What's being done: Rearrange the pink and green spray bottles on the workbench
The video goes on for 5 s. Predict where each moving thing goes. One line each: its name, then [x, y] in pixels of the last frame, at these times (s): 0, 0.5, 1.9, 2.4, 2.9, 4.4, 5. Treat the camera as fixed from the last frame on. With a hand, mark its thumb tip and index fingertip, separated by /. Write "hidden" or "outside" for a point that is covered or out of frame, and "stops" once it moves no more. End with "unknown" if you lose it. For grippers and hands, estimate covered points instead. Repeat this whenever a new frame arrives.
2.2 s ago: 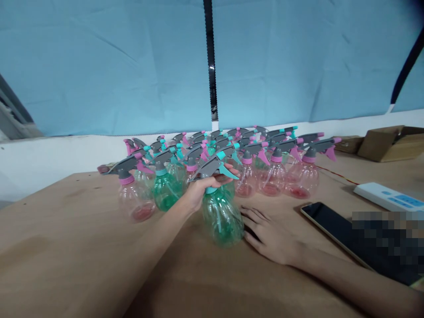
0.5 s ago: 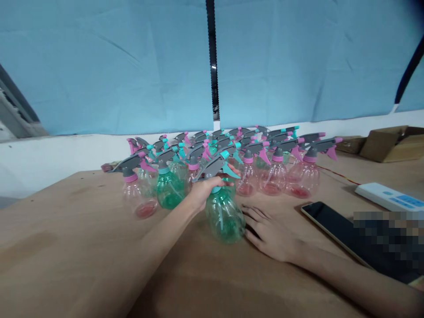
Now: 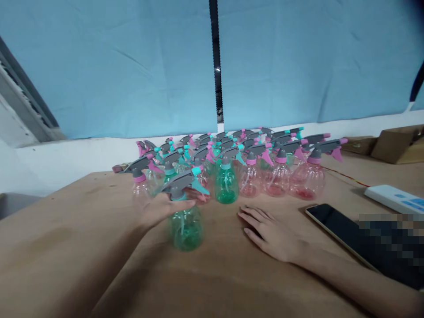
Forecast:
green spray bottle with pale teal trigger: [185, 216] hidden [176, 182] stops

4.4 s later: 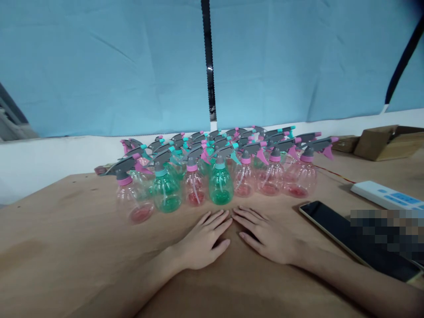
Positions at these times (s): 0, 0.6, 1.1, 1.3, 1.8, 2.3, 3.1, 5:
green spray bottle with bright turquoise trigger: hidden hidden hidden hidden hidden hidden [196, 136] [218, 208]
left hand: [229, 243]/[234, 220] [229, 243]/[235, 221] [229, 243]/[234, 221] [229, 243]/[233, 220] [228, 242]/[233, 220] [203, 148]/[209, 144] [196, 124]/[193, 122] [226, 186]/[240, 175]
right hand: [241, 235]/[231, 216] [241, 235]/[231, 216] [242, 235]/[232, 217] [241, 235]/[232, 217] [242, 235]/[231, 217] [242, 235]/[230, 227] [241, 233]/[229, 225] [245, 230]/[234, 219]

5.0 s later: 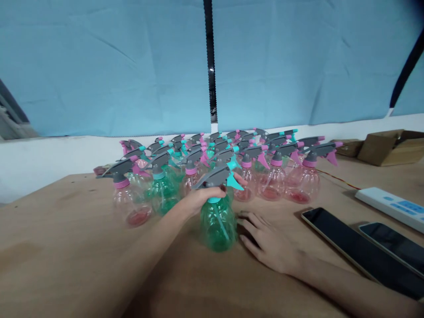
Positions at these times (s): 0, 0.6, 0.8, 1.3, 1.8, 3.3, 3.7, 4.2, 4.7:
green spray bottle with bright turquoise trigger: [217, 215] [225, 217] [225, 218] [221, 215] hidden hidden [190, 209] [191, 195] [193, 188]
left hand: [226, 191]/[241, 180] [225, 190]/[235, 183] [227, 191]/[237, 184] [220, 188]/[230, 176] unknown

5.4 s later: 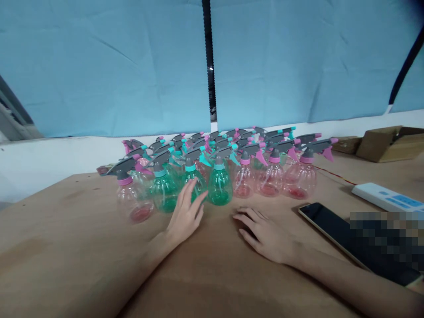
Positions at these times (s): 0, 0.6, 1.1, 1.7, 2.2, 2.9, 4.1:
left hand: [202, 206]/[210, 194] [226, 238]/[232, 220] unknown

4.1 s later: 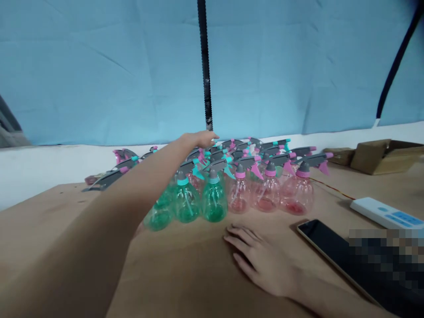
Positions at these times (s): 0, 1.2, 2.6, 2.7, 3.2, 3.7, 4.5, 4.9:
light green spray bottle with pale teal trigger: [211, 148] [195, 135] [217, 223] [217, 224] [220, 237] [214, 228] stops
left hand: [216, 145]/[219, 140] [168, 77]/[167, 75] [210, 186]/[202, 181] [209, 187]/[197, 181] [225, 203]/[218, 187] [210, 201]/[218, 187] [213, 201]/[221, 187] [213, 202]/[221, 190]

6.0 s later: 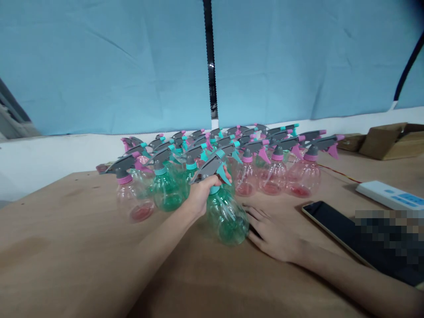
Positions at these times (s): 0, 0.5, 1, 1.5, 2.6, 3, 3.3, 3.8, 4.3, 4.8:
light green spray bottle with pale teal trigger: [225, 207] [223, 209] [227, 193] [222, 183] [221, 175] stops
left hand: [222, 183]/[230, 171] [236, 187]/[239, 178] [228, 207]/[221, 179] [224, 207]/[227, 183] [225, 230]/[226, 211] [225, 233]/[230, 215] [225, 232]/[230, 216] [225, 232]/[231, 216] [225, 232]/[230, 215] [224, 229]/[230, 218]
right hand: [247, 231]/[235, 217] [251, 225]/[239, 205] [248, 225]/[235, 200] [245, 222]/[230, 199] [240, 227]/[230, 211] stops

